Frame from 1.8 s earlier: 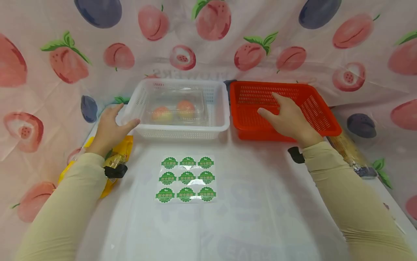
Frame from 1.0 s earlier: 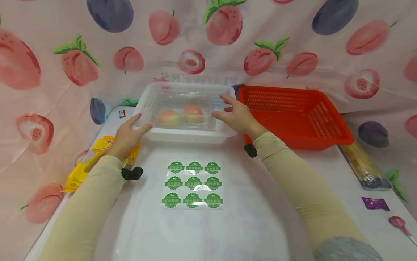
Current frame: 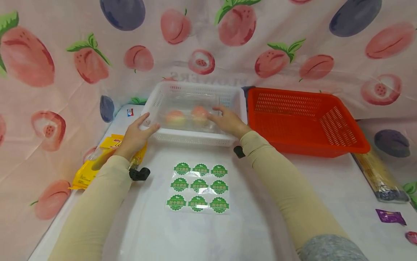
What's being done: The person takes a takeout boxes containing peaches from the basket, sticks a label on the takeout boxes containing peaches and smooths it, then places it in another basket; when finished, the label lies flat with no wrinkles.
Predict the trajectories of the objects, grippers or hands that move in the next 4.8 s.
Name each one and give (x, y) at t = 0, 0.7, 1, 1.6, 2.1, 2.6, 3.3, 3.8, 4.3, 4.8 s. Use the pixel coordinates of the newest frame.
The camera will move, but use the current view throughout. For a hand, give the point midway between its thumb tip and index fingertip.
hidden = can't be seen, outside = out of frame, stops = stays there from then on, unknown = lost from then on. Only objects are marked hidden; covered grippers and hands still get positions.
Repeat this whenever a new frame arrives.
clear plastic takeout box of peaches: (189, 112) (190, 113) (190, 110) (205, 100) (225, 102) (253, 121) (283, 167) (294, 179) (302, 176) (302, 173)
right hand: (211, 111) (212, 109) (215, 104) (238, 91) (261, 96) (293, 120) (329, 168) (337, 180) (341, 175) (342, 171)

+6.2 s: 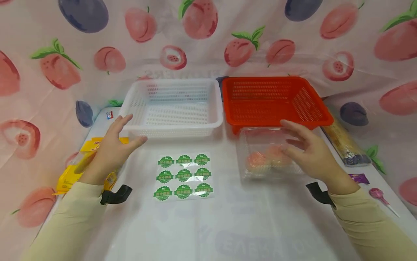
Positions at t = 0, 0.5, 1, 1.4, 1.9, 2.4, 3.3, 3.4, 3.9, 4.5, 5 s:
left hand: (140, 125) (155, 152) (162, 163) (164, 162) (170, 160) (174, 163) (169, 164) stops
right hand: (280, 135) (223, 156) (203, 169) (202, 173) (202, 174) (202, 172) (206, 155) stops

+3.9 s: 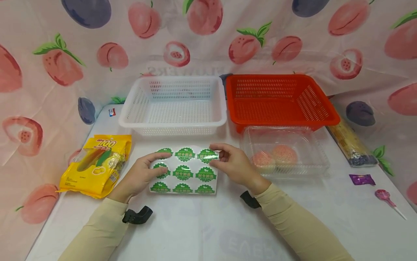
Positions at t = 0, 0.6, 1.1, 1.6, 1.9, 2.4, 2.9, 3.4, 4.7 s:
round green label sticker: (208, 155) (208, 155) (207, 153) (216, 150) (248, 143) (284, 140) stops
right hand: (210, 156) (210, 156) (209, 157) (220, 152) (253, 145) (288, 138) (290, 138) (289, 139) (281, 141)

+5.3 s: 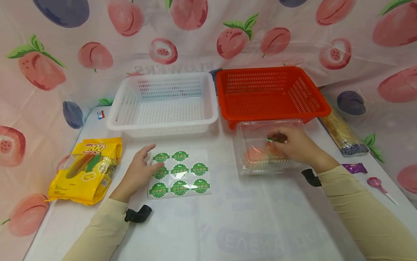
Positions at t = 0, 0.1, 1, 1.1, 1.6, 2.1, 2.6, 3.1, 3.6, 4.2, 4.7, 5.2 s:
clear plastic takeout box of peaches: (274, 146) (274, 146) (274, 146) (274, 146) (274, 146) (276, 147) (276, 147) (281, 153) (289, 133) (290, 90) (295, 72) (284, 78)
round green label sticker: (276, 137) (276, 137) (277, 136) (277, 136) (277, 136) (277, 136) (277, 137) (283, 142) (290, 121) (294, 79) (297, 60) (285, 70)
left hand: (161, 154) (161, 153) (192, 155) (197, 155) (233, 150) (248, 148) (250, 148) (252, 155) (255, 136) (255, 91) (242, 108) (236, 119)
right hand: (269, 141) (269, 142) (294, 137) (299, 136) (308, 139) (306, 139) (306, 140) (316, 147) (327, 130) (331, 87) (333, 66) (317, 71)

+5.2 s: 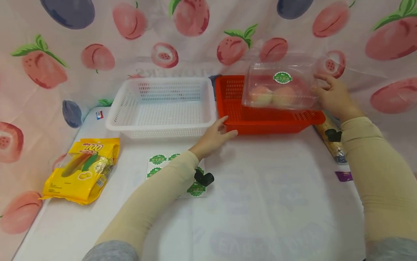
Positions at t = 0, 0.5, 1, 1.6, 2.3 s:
clear plastic takeout box of peaches: (281, 86) (271, 98) (261, 99) (258, 100) (257, 100)
round green label sticker: (282, 78) (270, 90) (261, 92) (257, 93) (257, 93)
right hand: (312, 80) (298, 87) (290, 89) (282, 97) (281, 99)

